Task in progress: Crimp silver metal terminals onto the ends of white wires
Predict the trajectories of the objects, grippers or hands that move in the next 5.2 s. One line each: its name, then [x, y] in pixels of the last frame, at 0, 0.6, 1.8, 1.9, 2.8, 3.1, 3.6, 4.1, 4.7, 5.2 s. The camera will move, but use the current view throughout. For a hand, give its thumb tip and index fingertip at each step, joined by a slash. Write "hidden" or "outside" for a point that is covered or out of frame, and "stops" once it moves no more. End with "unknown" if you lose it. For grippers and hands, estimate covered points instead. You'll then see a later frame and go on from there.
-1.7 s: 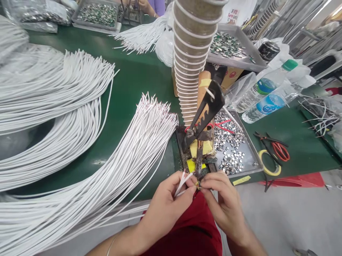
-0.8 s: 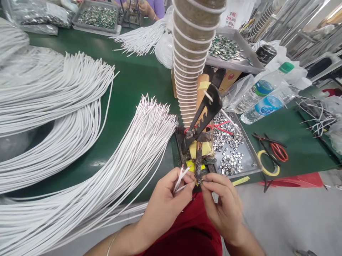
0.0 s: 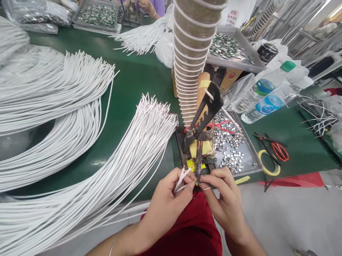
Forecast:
small bunch of white wires: [180, 181] [180, 186] [190, 200] [188, 199] [179, 188] [179, 184] [178, 179] [179, 183] [191, 196] [193, 196]
small silver metal terminal: hidden hidden hidden hidden [198, 188] [202, 185] [200, 181] [200, 182] hidden hidden
left hand: [195, 182]/[192, 188] [195, 189]/[190, 194] [197, 197]/[197, 217] [196, 196]/[199, 210] [196, 188]/[193, 195] [196, 186]/[189, 192] [195, 179]/[190, 185] [194, 185]/[192, 193] [193, 195]/[202, 204] [196, 193]/[202, 211]
right hand: [205, 181]/[200, 180] [209, 189]/[207, 183] [225, 166]/[221, 164] [221, 165]/[220, 166] [205, 191]/[200, 191] [211, 188]/[206, 191] [208, 185]/[203, 187] [209, 188]/[205, 192] [203, 191]/[202, 196] [224, 167]/[218, 165]

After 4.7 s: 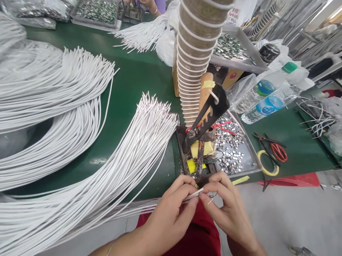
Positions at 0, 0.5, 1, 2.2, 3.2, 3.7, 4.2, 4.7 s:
small bunch of white wires: [191, 196] [194, 195] [183, 191] [178, 179] [195, 195] [199, 198] [194, 189] [181, 196]
small silver metal terminal: hidden hidden [221, 161] [203, 179] hidden hidden hidden hidden
left hand: [194, 195]/[203, 203] [197, 193]/[202, 210] [193, 190]/[193, 199] [196, 182]/[190, 188] [199, 195]/[204, 207] [199, 197]/[201, 216] [194, 191]/[194, 195] [196, 190]/[189, 197]
right hand: [204, 191]/[203, 195] [224, 167]/[219, 165] [224, 164]/[221, 164] [210, 184]/[205, 186] [206, 190]/[203, 191] [205, 196]/[201, 199] [220, 151]/[218, 151] [220, 179]/[219, 178]

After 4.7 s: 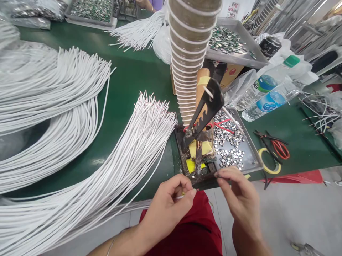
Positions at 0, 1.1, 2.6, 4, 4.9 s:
small bunch of white wires: [180, 197] [181, 188] [177, 200] hidden hidden
small bunch of white wires: hidden hidden hidden [209, 216] [193, 206]
small silver metal terminal: [216, 174] [202, 181] hidden hidden hidden
left hand: [194, 190]/[187, 197] [198, 184]/[189, 189] [185, 189]/[190, 192] [190, 213]/[203, 214] [203, 207]/[205, 218]
right hand: [220, 178]/[218, 178] [207, 188]/[204, 188] [223, 185]/[223, 187] unknown

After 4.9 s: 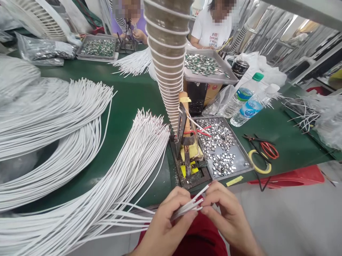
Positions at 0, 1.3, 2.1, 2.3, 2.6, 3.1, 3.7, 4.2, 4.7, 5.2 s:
small bunch of white wires: [187, 207] [173, 189] [172, 184] [170, 183] [171, 185] [172, 188] [172, 190] [186, 200] [188, 198] [176, 199]
left hand: [196, 208]/[199, 218] [186, 193]/[183, 201] [187, 184]/[183, 189] [187, 183]/[183, 189] [187, 187]/[184, 191] [186, 188]/[184, 193] [186, 189]/[184, 194] [190, 201]/[194, 208] [188, 200]/[195, 208] [186, 199]/[186, 208]
right hand: [201, 207]/[202, 210] [202, 189]/[198, 189] [200, 190]/[196, 189] [199, 189]/[195, 187] [198, 190]/[193, 187] [200, 189]/[196, 191] [200, 190]/[196, 190] [192, 200]/[190, 202] [203, 187]/[196, 189] [217, 158]/[216, 160]

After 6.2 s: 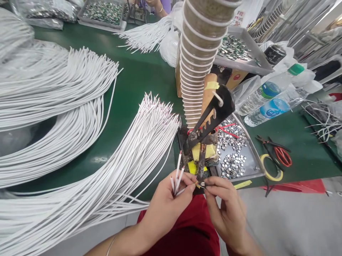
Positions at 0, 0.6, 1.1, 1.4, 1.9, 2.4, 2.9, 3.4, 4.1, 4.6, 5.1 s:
small bunch of white wires: [176, 186] [177, 186] [180, 190] [198, 199] [199, 204] [185, 194] [179, 186] [178, 187] [175, 182] [177, 187] [177, 186]
small silver metal terminal: hidden hidden hidden hidden hidden hidden [212, 176] [202, 187] [201, 183] [203, 188] [202, 183]
left hand: [197, 186]/[191, 191] [197, 186]/[192, 191] [195, 190]/[194, 199] [201, 200]/[208, 213] [202, 201]/[212, 212] [193, 192]/[200, 203] [193, 190]/[193, 195] [199, 190]/[192, 194] [198, 186]/[192, 190] [198, 190]/[193, 195] [196, 187]/[193, 193]
right hand: [209, 191]/[206, 192] [206, 190]/[203, 190] [210, 195]/[209, 192] [216, 195]/[211, 192] [209, 200]/[207, 204] [224, 161]/[221, 160] [219, 179]/[215, 179] [212, 191]/[204, 189] [208, 187]/[204, 189] [210, 192]/[207, 194] [210, 187]/[206, 187]

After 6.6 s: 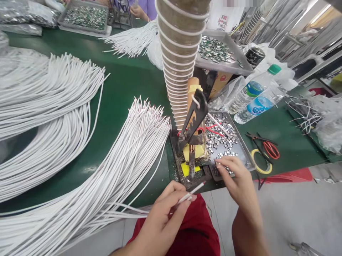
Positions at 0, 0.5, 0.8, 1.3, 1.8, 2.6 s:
small bunch of white wires: [185, 197] [174, 194] [171, 188] [173, 190] [172, 184] [173, 188]
small silver metal terminal: hidden hidden [209, 177] [193, 191] [196, 184] [195, 187]
left hand: [187, 200]/[197, 208] [185, 197]/[186, 207] [184, 191]/[183, 199] [189, 194]/[185, 201] [189, 185]/[186, 191] [188, 189]/[187, 196]
right hand: [218, 165]/[212, 162] [218, 154]/[215, 153] [214, 178]/[210, 178] [201, 192]/[194, 193] [204, 190]/[199, 191] [206, 191]/[202, 193]

